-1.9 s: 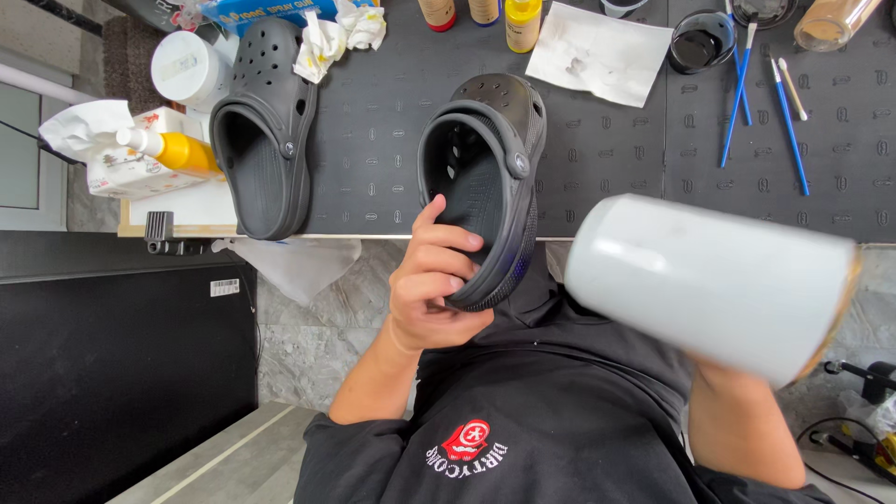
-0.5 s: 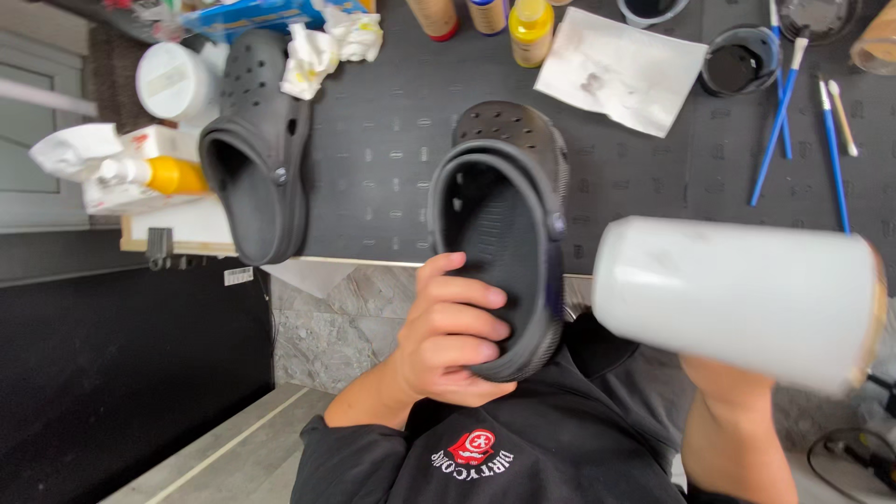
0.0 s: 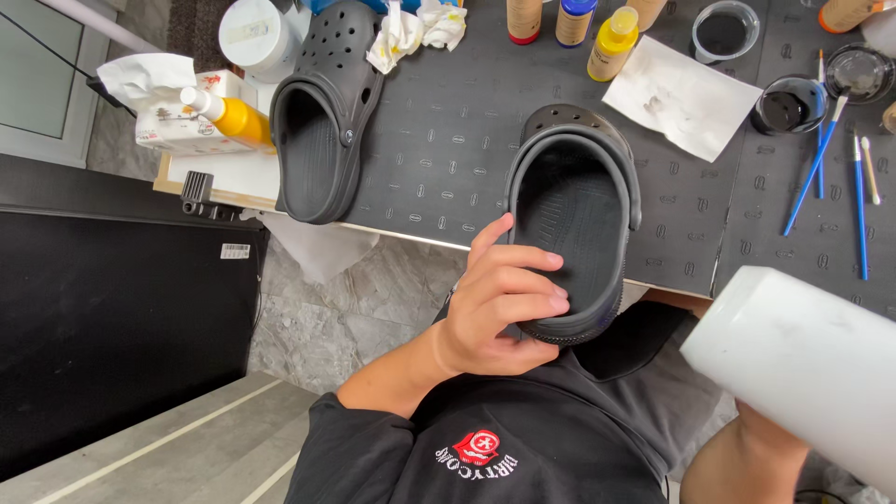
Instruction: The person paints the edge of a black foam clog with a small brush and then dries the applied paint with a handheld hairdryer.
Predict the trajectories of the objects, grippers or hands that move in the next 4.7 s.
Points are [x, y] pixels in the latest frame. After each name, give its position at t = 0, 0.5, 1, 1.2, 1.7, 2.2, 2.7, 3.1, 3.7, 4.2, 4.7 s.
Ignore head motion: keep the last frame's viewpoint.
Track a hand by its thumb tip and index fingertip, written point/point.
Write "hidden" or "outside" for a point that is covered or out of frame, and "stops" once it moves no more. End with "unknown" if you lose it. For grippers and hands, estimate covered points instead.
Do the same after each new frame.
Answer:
black foam clog: [574, 217] [557, 221] [557, 200] [555, 195] [551, 190] [547, 193] [557, 199] [553, 195] [542, 187] [532, 188] [551, 180]
white hairdryer with gold rim: [805, 371] [791, 370] [721, 367] [734, 363] [721, 340] [673, 381] [700, 382] [708, 364] [721, 359] [740, 354] [769, 344]
left hand: [562, 330]/[559, 306] [545, 342]/[505, 320] [552, 327]/[513, 335] [555, 326]/[519, 331] [545, 319]/[498, 331] [527, 313]/[478, 317] [525, 312]/[478, 315] [540, 313]/[492, 320] [553, 310]/[506, 325] [563, 303]/[576, 289] [620, 277]/[609, 259]
right hand: [753, 298]/[786, 280] [747, 307]/[782, 291] [725, 311]/[757, 296] [722, 311]/[754, 296] [710, 311]/[740, 296] [702, 327]/[732, 315] [713, 305]/[748, 288] [713, 322]/[743, 308] [711, 310]/[742, 296] [719, 316]/[749, 302] [742, 325]/[774, 315]

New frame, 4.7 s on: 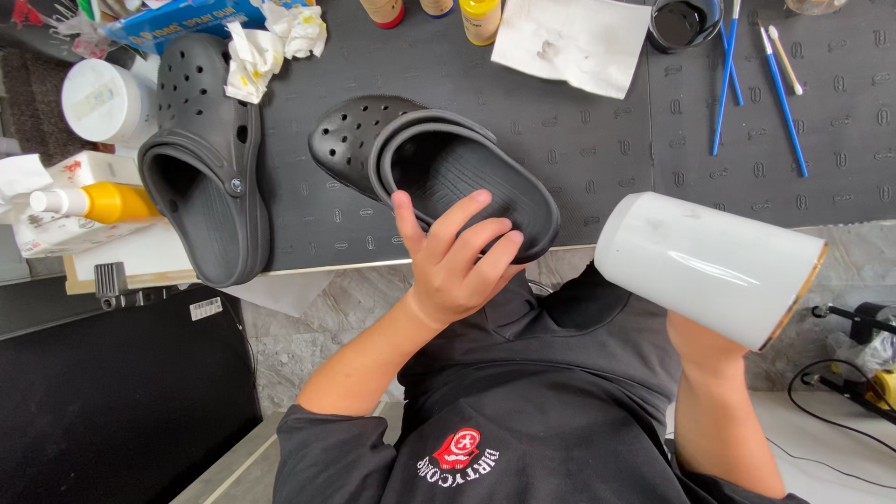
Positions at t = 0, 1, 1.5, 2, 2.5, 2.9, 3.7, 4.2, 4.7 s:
black foam clog: [431, 172] [431, 145] [428, 147] [415, 150] [408, 164] [415, 166] [387, 190] [422, 197] [437, 195]
white hairdryer with gold rim: [708, 269] [738, 274] [702, 270] [712, 288] [696, 289] [691, 325] [660, 230] [670, 243] [672, 285]
left hand: [533, 250]/[511, 237] [536, 221]/[434, 158] [520, 226]/[412, 174] [501, 243]/[434, 193] [477, 238]/[468, 224] [485, 243]/[464, 233] [432, 315]/[371, 332] [433, 329]/[367, 336] [442, 328]/[380, 332]
right hand: [681, 256]/[705, 239] [689, 238]/[723, 208] [628, 225]/[648, 192] [649, 268]/[671, 239] [670, 292]/[697, 264] [677, 296]/[704, 270] [663, 223]/[689, 191] [661, 223]/[681, 195] [670, 256]/[697, 220]

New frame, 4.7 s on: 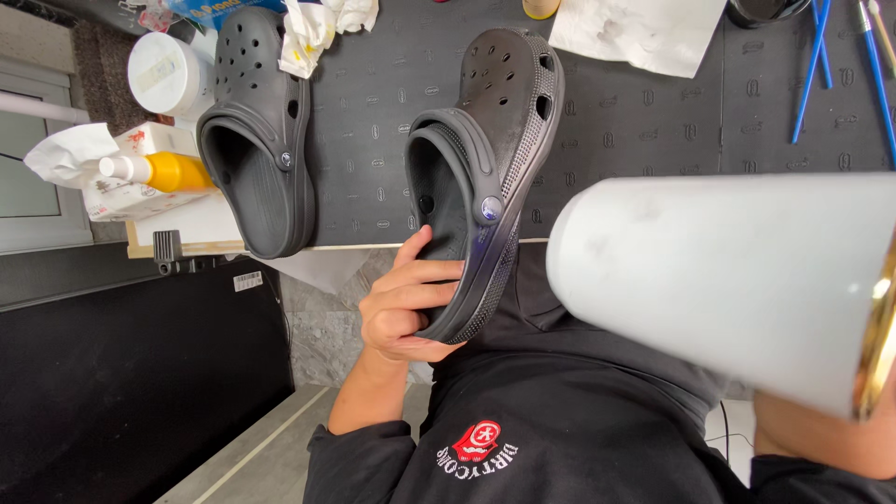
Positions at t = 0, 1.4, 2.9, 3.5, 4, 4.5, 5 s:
black foam clog: [483, 179] [468, 155] [474, 203] [473, 203] [487, 204] [481, 203] [472, 199]
white hairdryer with gold rim: [731, 287] [580, 376] [686, 255] [648, 350] [656, 359] [663, 329] [682, 319]
left hand: [480, 316]/[417, 316] [468, 300]/[418, 284] [502, 320]/[467, 290] [493, 315]/[462, 297] [493, 316]/[470, 298] [497, 318]/[468, 295] [438, 236]/[467, 203]
right hand: [731, 257]/[767, 219] [641, 293]/[673, 219] [687, 254]/[713, 229] [660, 274]/[689, 280] [660, 280]/[685, 288] [663, 258]/[690, 272] [695, 263]/[712, 264]

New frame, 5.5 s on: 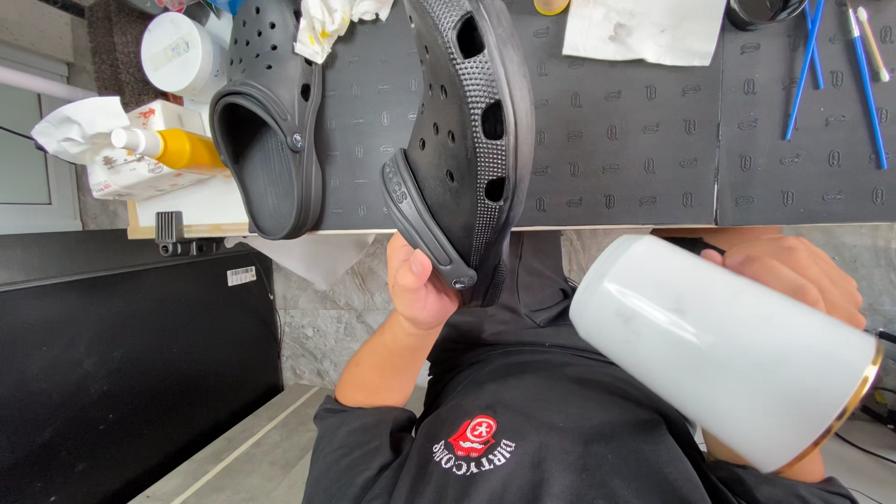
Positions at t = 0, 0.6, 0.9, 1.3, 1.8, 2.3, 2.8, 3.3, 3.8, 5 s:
black foam clog: [462, 154] [450, 161] [452, 163] [434, 150] [424, 153] [399, 151] [405, 153] [418, 157] [429, 163] [436, 171]
white hairdryer with gold rim: [725, 347] [689, 328] [687, 319] [666, 307] [655, 267] [651, 353] [646, 359] [646, 364] [633, 383] [634, 397]
left hand: [418, 255]/[449, 211] [390, 215]/[433, 178] [391, 205]/[444, 168] [423, 251]/[428, 171] [432, 276]/[431, 197] [410, 239]/[400, 161] [411, 218]/[406, 159] [423, 221]/[430, 167] [418, 221]/[430, 167] [392, 248]/[426, 182]
right hand: [689, 278]/[722, 282] [670, 286]/[704, 271] [668, 287]/[703, 265] [709, 270]/[724, 246] [728, 267]/[721, 229] [664, 321]/[680, 283] [660, 322]/[669, 286] [660, 321]/[662, 285] [649, 332]/[655, 295] [646, 328]/[659, 298]

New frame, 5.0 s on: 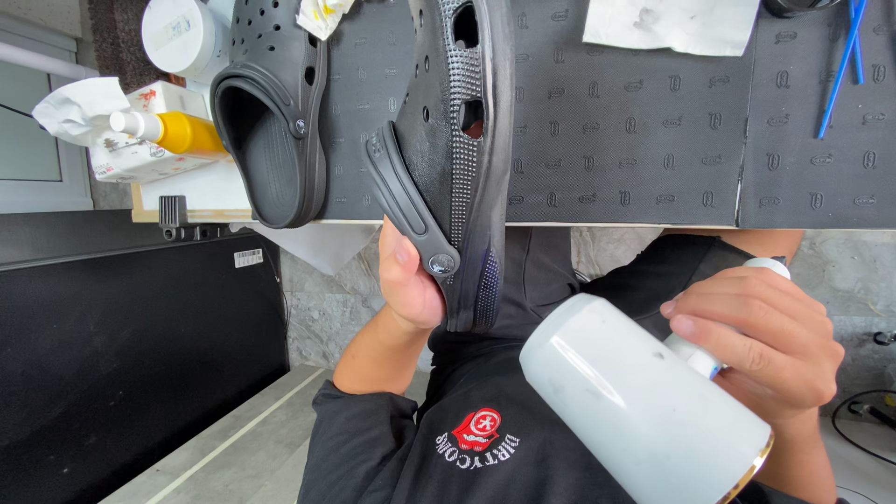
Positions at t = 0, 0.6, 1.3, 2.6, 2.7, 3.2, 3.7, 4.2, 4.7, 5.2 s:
black foam clog: [448, 161] [459, 164] [480, 160] [481, 139] [479, 139] [470, 136] [476, 137] [480, 146] [459, 137] [462, 143]
white hairdryer with gold rim: [647, 403] [633, 384] [614, 402] [593, 392] [583, 401] [581, 403] [600, 378] [624, 366] [678, 314] [660, 303]
left hand: [400, 240]/[437, 172] [396, 235]/[438, 183] [381, 215]/[450, 181] [383, 206]/[439, 166] [376, 200]/[439, 165] [390, 230]/[433, 150] [438, 255]/[463, 151] [453, 273]/[464, 188] [449, 229]/[450, 150] [471, 229]/[478, 183]
right hand: [662, 331]/[679, 302] [645, 330]/[662, 293] [638, 330]/[653, 306] [627, 322]/[634, 305] [615, 328]/[625, 310] [613, 330]/[622, 313] [632, 316]/[648, 292] [650, 313]/[666, 287] [722, 285]/[731, 266] [709, 281]/[729, 251]

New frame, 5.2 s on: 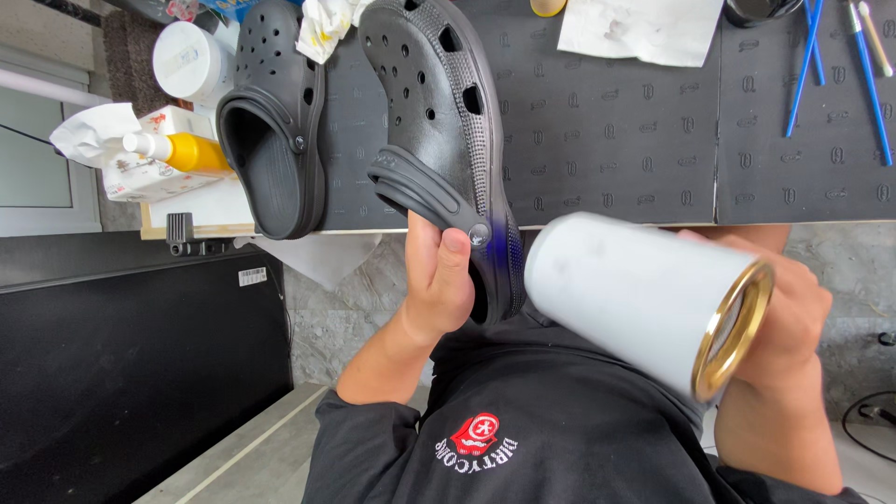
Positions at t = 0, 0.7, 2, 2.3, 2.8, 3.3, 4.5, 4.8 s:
black foam clog: [444, 157] [447, 156] [386, 138] [391, 139] [334, 143] [354, 166] [360, 167] [335, 181]
white hairdryer with gold rim: [647, 302] [677, 236] [704, 357] [665, 368] [635, 359] [631, 394] [639, 405] [645, 402]
left hand: [455, 237]/[463, 194] [446, 226]/[456, 175] [484, 270]/[481, 219] [483, 279]/[482, 217] [428, 225]/[417, 190] [368, 219]/[363, 174] [348, 224]/[365, 176] [396, 267]/[355, 191]
right hand: [692, 279]/[708, 248] [689, 259]/[720, 228] [756, 343]/[754, 284] [680, 342]/[704, 304] [647, 340]/[670, 316] [625, 347]/[667, 325] [634, 347]/[657, 320] [638, 344]/[666, 319]

